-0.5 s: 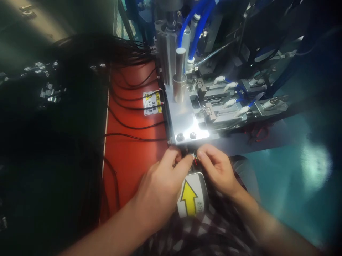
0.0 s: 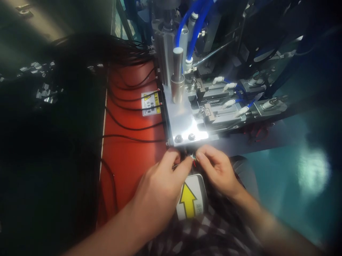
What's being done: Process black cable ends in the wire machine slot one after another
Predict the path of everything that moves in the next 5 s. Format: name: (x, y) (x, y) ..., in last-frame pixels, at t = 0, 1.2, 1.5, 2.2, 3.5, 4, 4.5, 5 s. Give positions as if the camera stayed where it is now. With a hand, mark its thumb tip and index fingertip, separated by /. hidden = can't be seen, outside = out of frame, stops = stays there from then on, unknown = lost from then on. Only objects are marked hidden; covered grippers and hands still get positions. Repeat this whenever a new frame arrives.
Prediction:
right hand: (197, 154)/(202, 166) (200, 153)/(202, 163) (199, 154)/(200, 162) (198, 154)/(199, 161) (197, 157)/(198, 162) (199, 160)/(200, 162) (197, 157)/(198, 162) (198, 154)/(197, 160)

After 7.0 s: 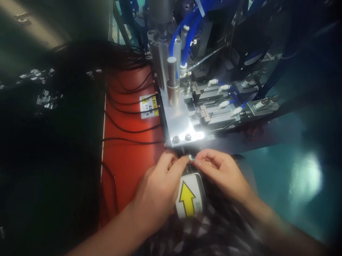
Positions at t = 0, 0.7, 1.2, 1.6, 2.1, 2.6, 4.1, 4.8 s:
right hand: (193, 161)/(198, 166) (193, 155)/(197, 162) (195, 153)/(196, 159) (195, 154)/(196, 159) (195, 153)/(195, 160) (195, 155)/(197, 163) (196, 156)/(197, 163) (194, 154)/(198, 164)

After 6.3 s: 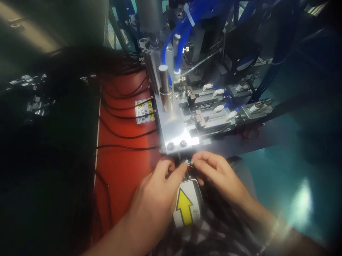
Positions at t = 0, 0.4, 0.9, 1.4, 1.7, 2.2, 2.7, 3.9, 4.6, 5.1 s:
right hand: (192, 160)/(194, 169) (191, 160)/(194, 167) (193, 162)/(195, 169) (192, 166)/(195, 173) (194, 162)/(199, 170) (190, 166)/(195, 172) (193, 159)/(197, 168) (193, 162)/(196, 169) (193, 169)/(194, 174) (194, 164)/(197, 169)

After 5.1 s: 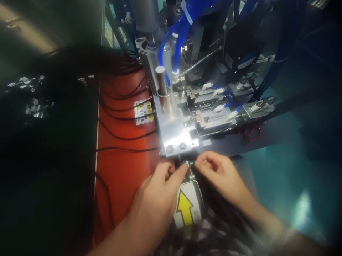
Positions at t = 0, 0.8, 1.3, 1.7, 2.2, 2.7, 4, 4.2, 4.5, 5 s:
left hand: (176, 178)/(185, 167) (174, 178)/(184, 169) (176, 178)/(186, 170) (175, 176)/(186, 170) (173, 180)/(184, 169) (174, 179)/(182, 168) (157, 179)/(177, 168) (156, 176)/(179, 169) (157, 177)/(178, 167) (153, 177)/(177, 168)
right hand: (195, 165)/(198, 170) (196, 166)/(196, 173) (195, 164)/(195, 170) (189, 161)/(190, 167) (189, 159)/(194, 168) (191, 160)/(196, 171) (193, 159)/(197, 170) (192, 160)/(197, 170) (198, 158)/(194, 167) (193, 165)/(197, 172)

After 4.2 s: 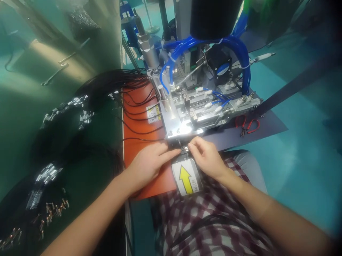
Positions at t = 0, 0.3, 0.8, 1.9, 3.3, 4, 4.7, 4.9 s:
left hand: (163, 156)/(180, 152) (164, 157)/(179, 151) (162, 158)/(179, 151) (163, 158)/(179, 153) (155, 158)/(161, 156) (154, 158)/(162, 157) (148, 161)/(162, 157) (145, 163)/(162, 156)

